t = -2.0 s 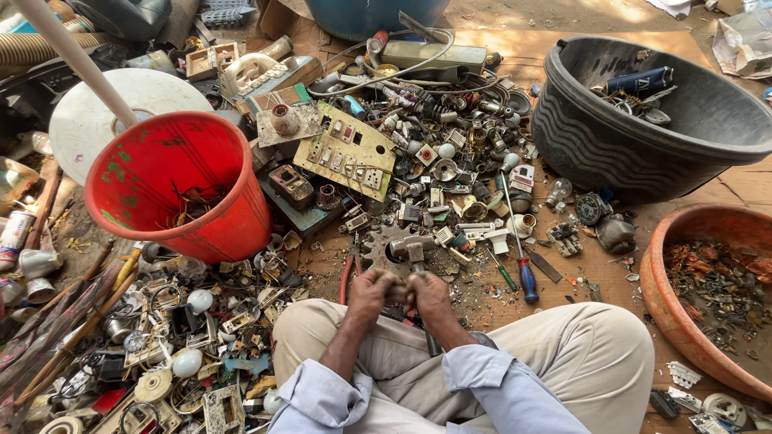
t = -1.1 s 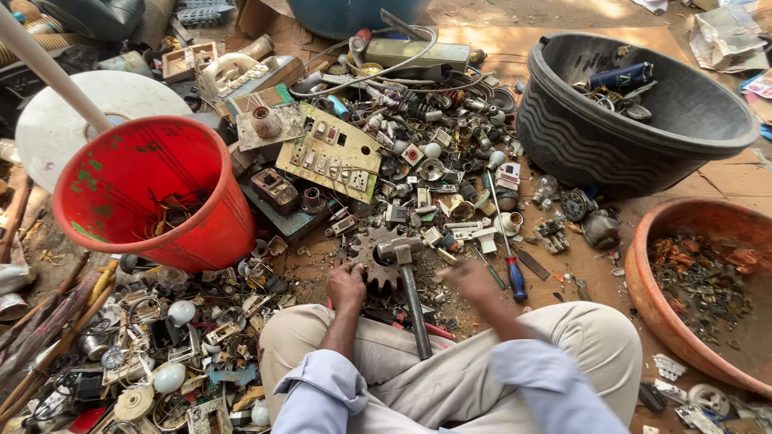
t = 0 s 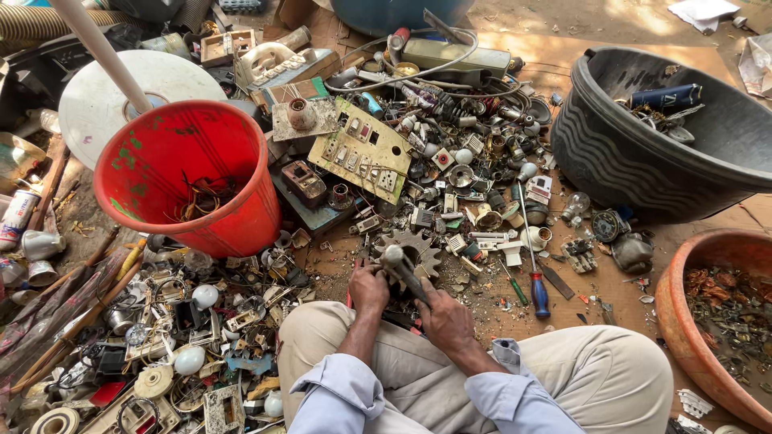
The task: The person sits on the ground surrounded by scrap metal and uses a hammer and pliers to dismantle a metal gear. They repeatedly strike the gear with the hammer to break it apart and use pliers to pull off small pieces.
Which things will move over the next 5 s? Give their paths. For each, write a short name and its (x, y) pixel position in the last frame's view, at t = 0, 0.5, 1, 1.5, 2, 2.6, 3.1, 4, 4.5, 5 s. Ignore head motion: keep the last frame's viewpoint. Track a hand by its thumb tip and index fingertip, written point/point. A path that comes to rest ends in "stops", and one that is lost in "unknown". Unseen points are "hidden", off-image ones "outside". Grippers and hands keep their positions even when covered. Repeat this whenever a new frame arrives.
metal hammer with dark handle: (410, 280) (415, 277) (413, 277) (416, 277) (421, 275) (443, 281) (454, 276) stops
red and black handled pliers: (410, 327) (410, 327) (410, 327) (410, 327) (410, 327) (410, 327) (425, 335) (430, 319) (420, 325) (423, 323)
left hand: (379, 276)/(379, 272) (380, 271)/(378, 269) (380, 274)/(380, 272) (380, 272)/(380, 270) (379, 273)/(380, 270) (397, 275)/(396, 268) (381, 271)/(381, 269) (373, 262)/(378, 264) stops
right hand: (418, 304)/(425, 278) (421, 300)/(430, 276) (419, 301)/(428, 277) (421, 300)/(430, 278) (422, 298)/(431, 278) (436, 290)/(444, 273) (415, 334)/(437, 333) (432, 342)/(411, 317) (430, 348)/(408, 327) (431, 349)/(414, 338)

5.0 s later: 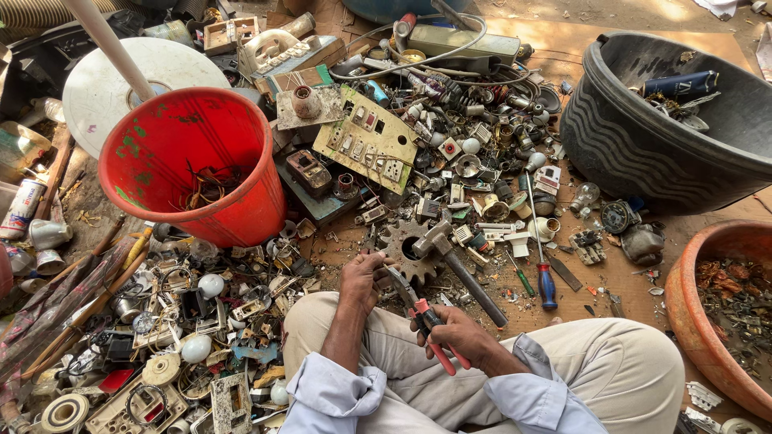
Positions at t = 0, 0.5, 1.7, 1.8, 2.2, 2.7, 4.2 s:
red and black handled pliers: (423, 311) (410, 304) (407, 305) (407, 305) (408, 302) (406, 301) (447, 295)
right hand: (434, 339)/(417, 328) (415, 335)/(421, 324) (411, 333)/(397, 311) (411, 332)/(397, 311) (412, 329)/(400, 312) (405, 329)/(399, 321) (444, 319)/(436, 304)

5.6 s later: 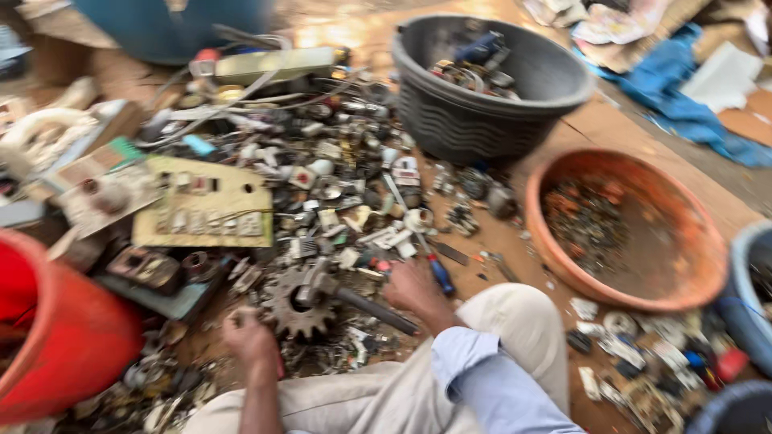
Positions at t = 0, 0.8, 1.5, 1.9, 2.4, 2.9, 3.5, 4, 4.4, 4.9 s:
metal hammer with dark handle: (353, 299) (353, 299) (348, 301) (345, 303) (305, 313) (305, 315) (297, 329) (302, 320) (327, 336) (330, 390)
red and black handled pliers: (381, 266) (394, 285) stops
dark cylindrical socket housing: hidden hidden (302, 287) (281, 312) (278, 308) (280, 312) (277, 316) (274, 312) (273, 317) (305, 329)
left hand: (241, 312)/(241, 313) (262, 295)/(261, 292) (305, 303)/(294, 281) (283, 321)/(266, 304) (285, 322)/(264, 305) (282, 325)/(266, 306) (286, 324)/(269, 304) (284, 328)/(263, 306) (272, 334)/(263, 303) (288, 326)/(296, 315)
right hand: (391, 286)/(396, 276) (365, 210)/(372, 198) (310, 296)/(304, 279) (348, 315)/(355, 304) (319, 338)/(323, 298) (319, 337)/(324, 303) (319, 340)/(320, 315) (322, 337)/(326, 311) (331, 340)/(338, 336) (313, 339)/(316, 319)

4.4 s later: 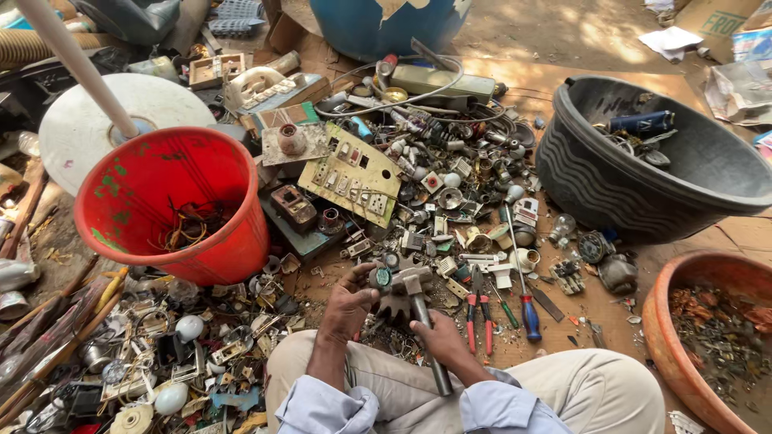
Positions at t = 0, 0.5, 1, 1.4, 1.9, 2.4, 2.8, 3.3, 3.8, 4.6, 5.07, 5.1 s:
metal hammer with dark handle: (421, 313) (429, 349) (429, 349) (429, 349) (429, 349) (429, 349) (429, 349) (429, 349) (429, 349) (429, 349) (419, 320) (420, 317)
dark cylindrical socket housing: (380, 278) (400, 301) (404, 324) (403, 302) (404, 303) (419, 297) (415, 305) (415, 314) (418, 308) (370, 325) hidden hidden
small round socket core with metal contacts: hidden hidden hidden hidden hidden (391, 296) (401, 295) (401, 304) (405, 293) (361, 302) (371, 288) (372, 288)
left hand: (376, 292)/(375, 265) (389, 292)/(396, 286) (339, 267)/(347, 275) (398, 288)/(397, 285) (399, 283)/(394, 287) (381, 286)/(394, 278) (397, 282)/(403, 289) (402, 288)/(396, 302) (399, 296)/(401, 288) (370, 294)/(363, 283) (376, 291)/(375, 280) (377, 291)/(377, 280)
right hand: (412, 323)/(418, 324) (405, 312)/(411, 297) (398, 331)/(407, 337) (394, 320)/(407, 286) (405, 316)/(407, 302) (426, 306)/(423, 283) (403, 308)/(405, 291) (404, 320)/(407, 296) (416, 303)/(409, 301) (400, 289)/(389, 283) (416, 314)/(423, 302) (421, 317)/(428, 308)

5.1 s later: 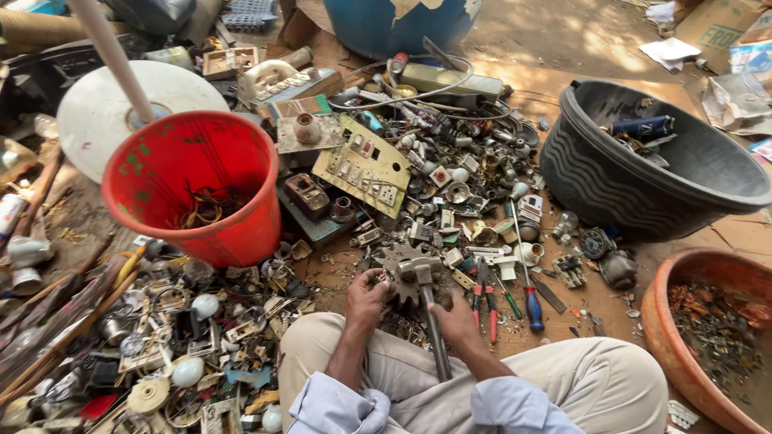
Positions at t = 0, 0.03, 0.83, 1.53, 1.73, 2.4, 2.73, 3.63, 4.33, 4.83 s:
metal hammer with dark handle: (429, 306) (429, 305) (415, 289) (418, 287) (427, 280) (416, 281) (429, 301) (434, 284) stops
small round socket core with metal contacts: (381, 278) (382, 278) (380, 277) (386, 277) (388, 278) (380, 279) (372, 272) (405, 297) (417, 294) (411, 294)
left hand: (386, 281)/(385, 271) (388, 281)/(387, 271) (386, 286)/(384, 271) (389, 282)/(379, 267) (391, 283)/(377, 270) (384, 287)/(376, 273) (376, 276)/(371, 260) (393, 274)/(399, 282) (410, 284)/(414, 288) (399, 283)/(402, 283)
right hand: (425, 303)/(432, 293) (429, 307)/(436, 299) (421, 313)/(431, 291) (420, 311)/(431, 294) (423, 302)/(433, 283) (417, 304)/(425, 292) (420, 308)/(428, 316) (416, 301)/(416, 294) (429, 291)/(428, 285) (414, 300)/(417, 281)

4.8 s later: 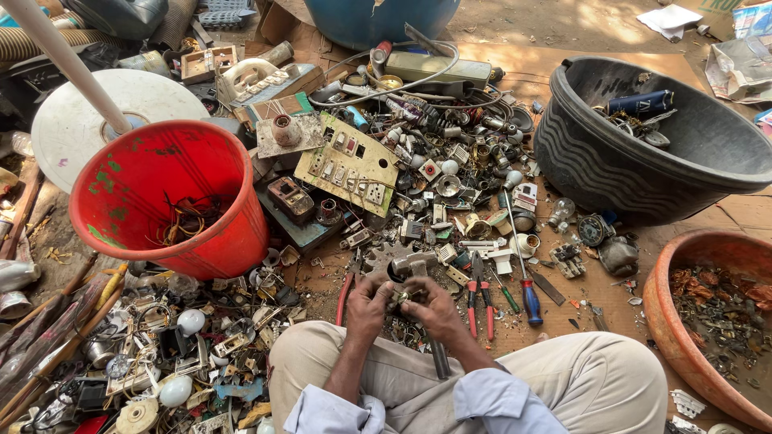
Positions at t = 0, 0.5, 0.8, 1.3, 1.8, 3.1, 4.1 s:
metal hammer with dark handle: (422, 283) (425, 300) (410, 278) (409, 275) (404, 273) (408, 280) (396, 276)
small round socket core with metal contacts: (399, 297) (357, 282) (362, 283) hidden hidden hidden hidden
left hand: (386, 285)/(390, 286) (358, 289)/(358, 291) (363, 286)/(361, 292) (366, 290)/(367, 294) (365, 288)/(364, 290) (365, 287)/(364, 290) (369, 296)/(367, 296)
right hand: (402, 304)/(405, 283) (425, 295)/(421, 302) (416, 302)/(426, 274) (417, 299)/(425, 270) (415, 301)/(419, 270) (406, 289)/(404, 292) (406, 284)/(409, 287)

